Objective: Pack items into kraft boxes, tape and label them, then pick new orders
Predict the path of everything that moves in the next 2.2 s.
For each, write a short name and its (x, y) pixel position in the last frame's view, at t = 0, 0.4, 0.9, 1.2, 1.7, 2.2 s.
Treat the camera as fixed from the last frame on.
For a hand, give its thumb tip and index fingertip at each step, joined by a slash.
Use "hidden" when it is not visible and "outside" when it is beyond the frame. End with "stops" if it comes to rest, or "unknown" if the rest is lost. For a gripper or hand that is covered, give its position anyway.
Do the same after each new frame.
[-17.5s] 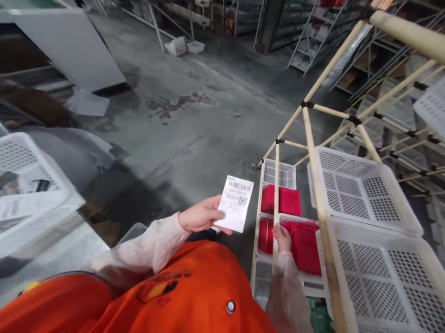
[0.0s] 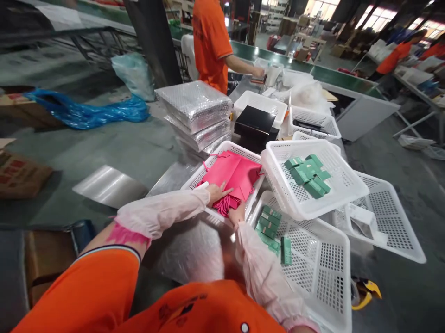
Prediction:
stack of pink-red gift bags: (233, 179) (233, 179) (245, 172) (245, 158) (249, 148) (249, 148)
left hand: (210, 206)/(233, 188) (216, 200)/(232, 188) (233, 166)/(236, 161) (239, 145)/(244, 140) (247, 145)/(259, 126) (248, 144)/(251, 129)
right hand: (231, 207)/(236, 195) (215, 231)/(219, 222) (276, 204)/(287, 192) (305, 211)/(309, 213) (302, 204)/(317, 193) (250, 211)/(247, 208)

